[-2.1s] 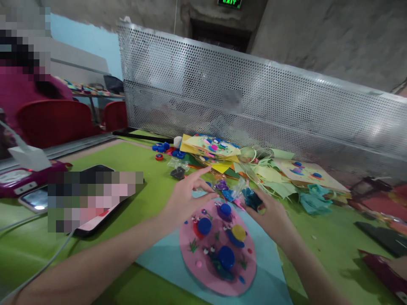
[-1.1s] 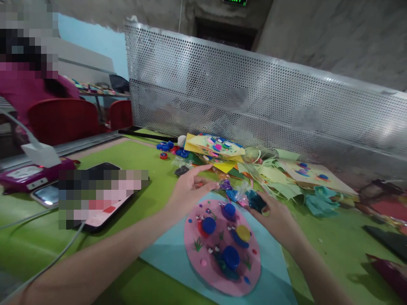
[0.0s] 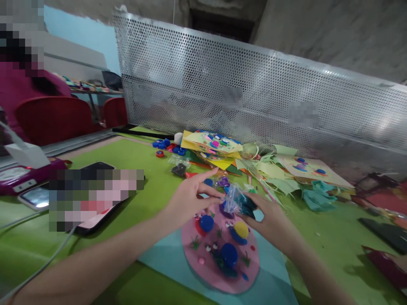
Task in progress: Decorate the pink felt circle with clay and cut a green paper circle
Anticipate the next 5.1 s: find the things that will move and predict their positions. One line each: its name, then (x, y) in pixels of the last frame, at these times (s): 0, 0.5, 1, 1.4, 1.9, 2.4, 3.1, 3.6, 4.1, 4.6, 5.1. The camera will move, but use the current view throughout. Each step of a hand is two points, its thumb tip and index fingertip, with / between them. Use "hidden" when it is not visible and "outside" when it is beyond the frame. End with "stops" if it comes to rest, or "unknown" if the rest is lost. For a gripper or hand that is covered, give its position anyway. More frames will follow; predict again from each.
bag of teal clay: (242, 202) (239, 207) (240, 207) (237, 212) (235, 215) (251, 199) (249, 201) (249, 203) (250, 200) (250, 197) (252, 196)
left hand: (224, 200)/(217, 168) (221, 201)/(222, 166) (221, 200)/(222, 165) (221, 207)/(220, 167) (217, 209)/(225, 170) (221, 190)/(206, 156) (223, 212)/(231, 165) (224, 231)/(220, 215) (230, 210)/(229, 207) (223, 205)/(229, 185) (224, 210)/(228, 212)
right hand: (241, 212)/(237, 194) (239, 218)/(233, 201) (238, 218)/(233, 199) (236, 225)/(231, 206) (236, 226)/(229, 206) (246, 205)/(245, 190) (248, 208)/(244, 192) (247, 211)/(244, 194) (248, 208)/(245, 193) (247, 204)/(244, 190) (249, 203)/(247, 192)

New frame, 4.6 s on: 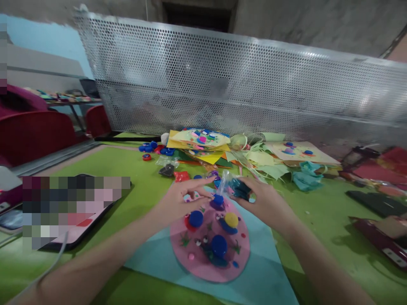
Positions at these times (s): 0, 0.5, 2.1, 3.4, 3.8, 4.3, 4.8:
bag of teal clay: (237, 188) (236, 186) (235, 184) (238, 182) (240, 181) (226, 190) (226, 202)
left hand: (208, 200)/(214, 179) (212, 204)/(216, 205) (203, 206)/(219, 187) (205, 223)/(225, 189) (204, 223)/(222, 184) (217, 194)/(214, 197) (213, 202)/(212, 208)
right hand: (235, 195)/(231, 181) (236, 194)/(234, 184) (236, 191)/(240, 185) (238, 190)/(240, 183) (240, 189)/(242, 183) (226, 202)/(227, 184) (228, 192)/(226, 199)

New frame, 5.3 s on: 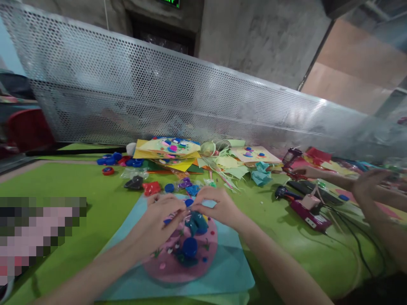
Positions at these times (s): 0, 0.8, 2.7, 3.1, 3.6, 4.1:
bag of teal clay: (196, 220) (189, 210) (184, 179) stops
bag of blue clay: (193, 190) (193, 190) (193, 190) (187, 182) (183, 190) (181, 196)
left hand: (183, 210)/(183, 220) (179, 196)/(175, 208) (173, 299)/(184, 264) (183, 174)/(181, 167) (178, 176)/(177, 178) (181, 182)/(178, 185)

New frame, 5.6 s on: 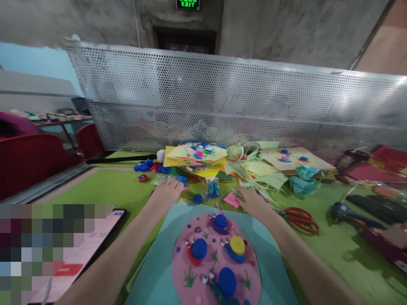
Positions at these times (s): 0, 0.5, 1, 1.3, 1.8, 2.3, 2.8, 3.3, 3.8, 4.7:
bag of purple clay: hidden hidden hidden hidden hidden (212, 196) (213, 198) (218, 200) (225, 202) (222, 198)
left hand: (182, 196)/(182, 190) (181, 197)/(180, 193) (184, 193)/(184, 185) (189, 197)/(191, 188) (206, 204)/(206, 196) (209, 201)/(210, 193) (208, 199)/(207, 193) (208, 194)/(204, 195) (213, 197)/(212, 204) (161, 181)/(157, 178)
right hand: (238, 197)/(234, 192) (237, 188)/(237, 183) (240, 185)/(240, 185) (237, 183)/(240, 189) (236, 185)/(233, 171) (223, 197)/(212, 192) (220, 191)/(212, 188) (217, 192)/(212, 195) (216, 194)/(214, 197) (229, 184)/(227, 174)

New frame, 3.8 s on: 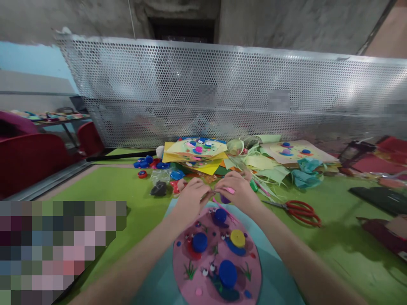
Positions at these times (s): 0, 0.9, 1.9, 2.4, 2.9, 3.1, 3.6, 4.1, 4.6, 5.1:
bag of blue clay: (177, 175) (177, 175) (176, 176) (173, 174) (174, 173) (169, 171) hidden hidden hidden hidden
bag of orange-brown clay: hidden (210, 179) (212, 175) (212, 178) (214, 180) (212, 184) (203, 185) (208, 189) (206, 194) (208, 193)
left hand: (212, 192)/(211, 198) (161, 177)/(156, 174) (171, 172)/(169, 169) (170, 163)/(168, 161) (171, 163)/(168, 160) (173, 167)/(171, 163) (197, 178)/(192, 184) (196, 183)/(193, 189) (198, 182)/(194, 190) (200, 185)/(197, 190)
right hand: (215, 188)/(213, 192) (229, 178)/(227, 169) (211, 177)/(206, 170) (213, 165)/(207, 169) (209, 167)/(208, 170) (208, 167)/(205, 175) (202, 175)/(201, 183) unknown

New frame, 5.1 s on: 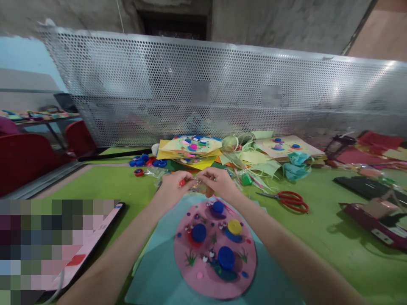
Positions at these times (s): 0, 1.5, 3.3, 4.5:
bag of green clay: (245, 179) (214, 186) (204, 181) (204, 181)
left hand: (197, 179)/(195, 185) (206, 180)/(203, 186) (196, 188)/(194, 185) (182, 194)/(181, 187)
right hand: (200, 177)/(200, 183) (214, 176)/(211, 181) (230, 178)/(230, 172) (230, 205)/(232, 207)

